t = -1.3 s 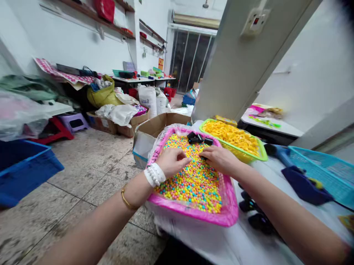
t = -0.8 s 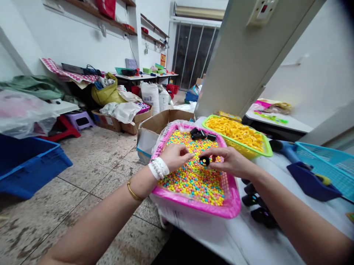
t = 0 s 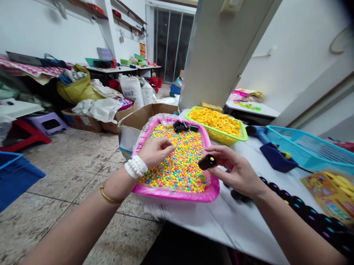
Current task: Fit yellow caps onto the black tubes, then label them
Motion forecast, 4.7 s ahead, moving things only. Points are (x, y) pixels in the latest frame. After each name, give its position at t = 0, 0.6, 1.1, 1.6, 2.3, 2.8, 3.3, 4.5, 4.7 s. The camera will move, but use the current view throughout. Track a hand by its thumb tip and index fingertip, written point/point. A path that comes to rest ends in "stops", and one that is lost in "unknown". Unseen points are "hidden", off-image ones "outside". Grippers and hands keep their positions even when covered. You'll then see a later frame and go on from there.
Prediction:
black tube: (207, 162) (229, 190) (225, 191) stops
black tube: (194, 129) (194, 129) (194, 129) (194, 129) (189, 140) (190, 149) (195, 157) (228, 165) (228, 165)
left hand: (175, 148)/(173, 151) (177, 149)/(173, 150) (174, 149)/(172, 152) (174, 149)/(171, 152) (174, 149)/(171, 152) (175, 149)/(172, 152) (174, 150)/(171, 153) (176, 152)/(172, 156) (176, 153)/(171, 158)
right hand: (210, 170)/(206, 154) (232, 192)/(226, 184) (214, 147)/(209, 142) (190, 128)/(188, 128) (190, 142)/(183, 140) (193, 153)/(186, 146) (198, 163)/(194, 153) (224, 162)/(224, 158) (192, 129)/(194, 131)

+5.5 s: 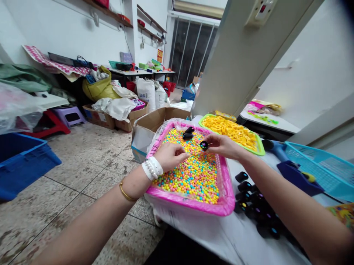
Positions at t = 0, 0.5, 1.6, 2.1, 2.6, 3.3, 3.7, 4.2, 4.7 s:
black tube: (204, 146) (233, 183) hidden hidden hidden hidden hidden hidden hidden
black tube: (188, 136) (188, 136) (191, 127) (212, 164) (206, 152) (215, 171) (225, 206) (299, 254) hidden
left hand: (189, 155)/(185, 159) (190, 157)/(186, 160) (195, 135)/(191, 134) (214, 170)/(216, 162) (203, 139)/(196, 141) (192, 141)/(188, 139) (192, 141)/(189, 140) (196, 142)/(191, 140) (194, 149)/(191, 150)
right hand: (205, 151)/(201, 144) (229, 192)/(226, 178) unknown

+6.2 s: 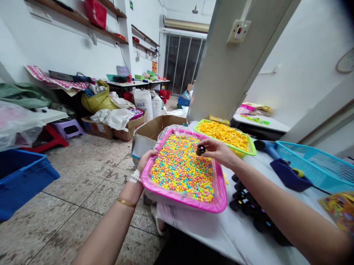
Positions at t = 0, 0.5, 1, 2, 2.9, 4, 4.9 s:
pink basket of colorful beads: (184, 169) (185, 162) (186, 157) stops
black tube: (201, 150) (252, 223) (259, 249) (205, 218) (205, 220) hidden (217, 235)
yellow cap: hidden hidden (234, 187) (228, 186) (214, 213) (220, 227) (219, 223)
right hand: (200, 154)/(198, 148) (255, 232)/(251, 211) (261, 255)/(259, 241) (221, 202)/(224, 183) (218, 221)/(215, 216) (223, 226)/(228, 229) (219, 231)/(223, 228)

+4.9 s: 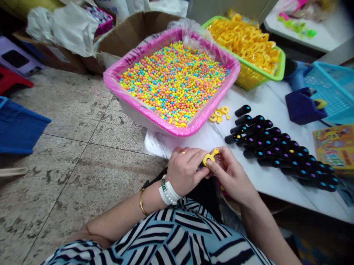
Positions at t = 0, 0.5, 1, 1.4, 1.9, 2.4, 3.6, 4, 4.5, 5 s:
black tube: (233, 138) (233, 138) (233, 138) (233, 138) (234, 134) (208, 147) (210, 155) stops
black tube: (203, 163) (202, 164) (206, 169) (243, 204) hidden hidden hidden hidden hidden hidden
yellow cap: (209, 158) (209, 162) (223, 171) (259, 208) hidden hidden hidden hidden hidden hidden
yellow cap: hidden hidden hidden hidden hidden (225, 118) (226, 158) (221, 158) (217, 156) (219, 159)
left hand: (211, 165)/(209, 158) (209, 166)/(206, 160) (205, 167)/(202, 164) (240, 194)/(237, 189) (237, 142)/(235, 133) (212, 153)/(211, 146) (214, 163)/(215, 154) (217, 163)/(215, 154) (216, 162)/(213, 158) (219, 151)/(214, 155)
right hand: (207, 163)/(211, 159) (206, 159)/(211, 157) (209, 172)/(209, 160) (246, 202)/(242, 200) (239, 199)/(234, 194) (224, 129)/(220, 125) (233, 162)/(221, 163) (223, 158)/(218, 151) (220, 154)/(217, 153) (221, 151)/(223, 153)

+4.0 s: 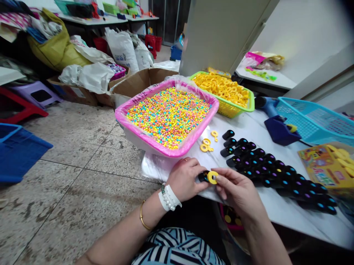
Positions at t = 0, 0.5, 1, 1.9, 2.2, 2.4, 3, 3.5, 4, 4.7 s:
black tube: (227, 152) (227, 152) (227, 152) (227, 152) (227, 152) (227, 152) (227, 152) (212, 157) (196, 168) (199, 170)
yellow cap: (213, 177) (208, 175) (211, 177) (208, 174) (206, 173) (208, 172) hidden hidden hidden hidden
yellow cap: (205, 148) (205, 148) (205, 148) (205, 148) (205, 148) (205, 148) hidden hidden (211, 148) (208, 178)
left hand: (210, 182)/(208, 174) (209, 182)/(206, 177) (210, 170)/(206, 174) (212, 183)/(208, 176) (211, 182)/(208, 176) (207, 178)/(205, 176) (222, 161)/(221, 150) (211, 162)/(211, 155) (199, 173)/(199, 165) (203, 177)/(202, 169)
right hand: (214, 176)/(210, 170) (210, 172)/(210, 172) (211, 169)/(215, 172) (211, 170)/(213, 173) (206, 170)/(209, 172) (206, 177)/(211, 173) (253, 222)/(263, 217) (234, 222)/(229, 216) (204, 159)/(202, 155) (211, 182)/(210, 165)

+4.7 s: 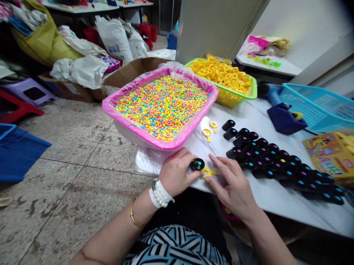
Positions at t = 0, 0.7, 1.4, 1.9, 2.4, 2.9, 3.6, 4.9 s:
black tube: (197, 164) (196, 169) (197, 169) (197, 170) (198, 170) (198, 170) (206, 177) hidden
black tube: (233, 153) (233, 153) (233, 153) (233, 153) (233, 153) (233, 153) (233, 153) (193, 155)
yellow cap: (207, 173) (201, 169) (203, 168) (204, 166) (203, 167) (202, 168) (203, 170) hidden
left hand: (202, 172)/(200, 164) (205, 174)/(203, 167) (206, 176)/(202, 168) (202, 163)/(201, 168) (205, 173)/(206, 162) (205, 172)/(204, 170) (197, 174)/(204, 167) (193, 162)/(192, 156)
right hand: (210, 176)/(209, 159) (204, 167)/(206, 167) (203, 164)/(203, 164) (203, 162)/(205, 164) (215, 164)/(209, 161) (204, 164)/(203, 163) (206, 179)/(205, 170) (206, 149)/(209, 133)

